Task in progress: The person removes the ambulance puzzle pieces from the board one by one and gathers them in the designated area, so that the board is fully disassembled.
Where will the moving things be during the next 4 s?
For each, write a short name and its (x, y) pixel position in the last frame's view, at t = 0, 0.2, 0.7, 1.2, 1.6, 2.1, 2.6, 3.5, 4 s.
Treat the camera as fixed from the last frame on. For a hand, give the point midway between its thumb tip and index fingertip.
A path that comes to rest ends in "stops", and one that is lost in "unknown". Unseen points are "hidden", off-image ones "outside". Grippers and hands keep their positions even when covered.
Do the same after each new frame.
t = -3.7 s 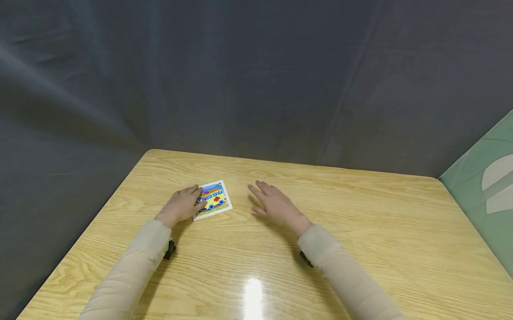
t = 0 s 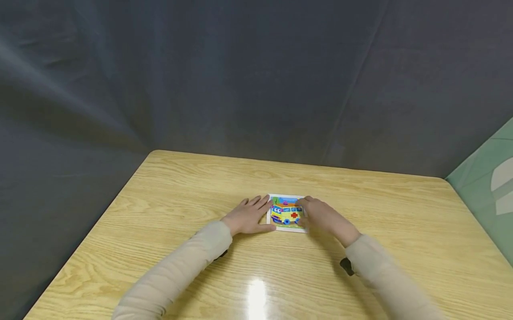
green corner puzzle piece: (276, 202) (277, 202) (277, 202) (278, 202) (278, 201) (277, 201) (277, 201) (278, 198) (293, 188)
right hand: (302, 215) (293, 204) (284, 202) (282, 203) (282, 204) (282, 204) (282, 204) (284, 194) (301, 185)

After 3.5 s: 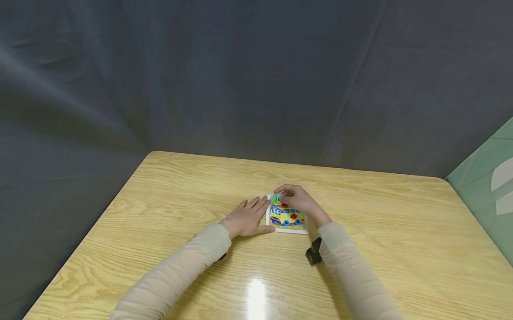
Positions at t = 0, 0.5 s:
green corner puzzle piece: (277, 199) (291, 188)
right hand: (283, 195) (300, 186)

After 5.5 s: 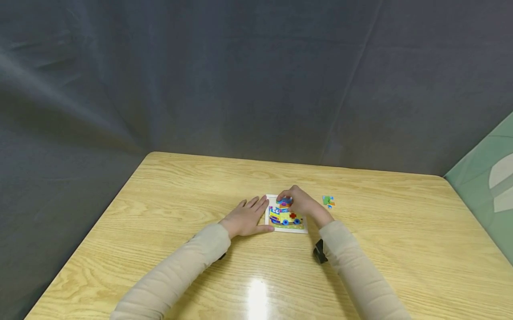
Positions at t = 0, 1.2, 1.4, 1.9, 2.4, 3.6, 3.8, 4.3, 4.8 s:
blue puzzle piece with pink siren: (285, 202) (285, 200) (285, 201) (284, 202) (285, 201) (318, 190) (328, 189) (342, 194) (348, 199)
right hand: (290, 206) (290, 204) (289, 204) (290, 205) (289, 204) (327, 188) (337, 189) (354, 192) (360, 198)

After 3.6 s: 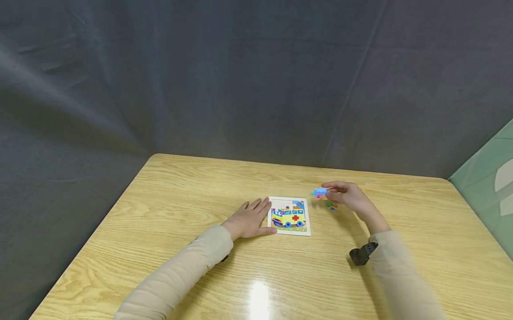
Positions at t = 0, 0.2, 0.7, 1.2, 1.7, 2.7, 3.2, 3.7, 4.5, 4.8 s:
blue puzzle piece with pink siren: (320, 192) (330, 192) (345, 196) (350, 202) (350, 204) (354, 208) stops
right hand: (329, 191) (339, 191) (357, 194) (362, 201) (363, 203) (369, 202) (345, 195) (315, 201) (304, 207) (302, 207)

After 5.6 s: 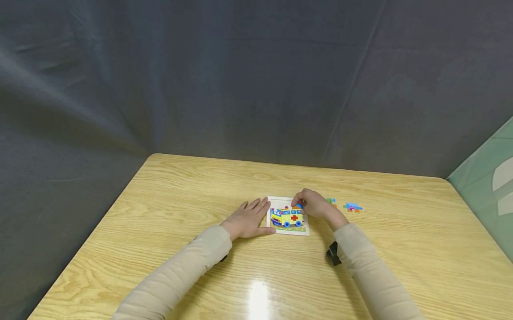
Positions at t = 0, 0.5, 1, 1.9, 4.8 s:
blue and orange corner puzzle piece: (298, 205) (298, 205) (299, 204) (307, 198) (375, 209)
right hand: (302, 210) (303, 208) (304, 206) (314, 197) (384, 208)

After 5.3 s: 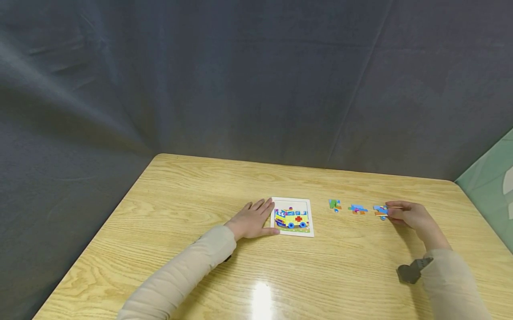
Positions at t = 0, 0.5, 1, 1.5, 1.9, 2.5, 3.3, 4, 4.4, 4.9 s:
right hand: (391, 210) (388, 204) (358, 193) (318, 198) (296, 208) (287, 214) stops

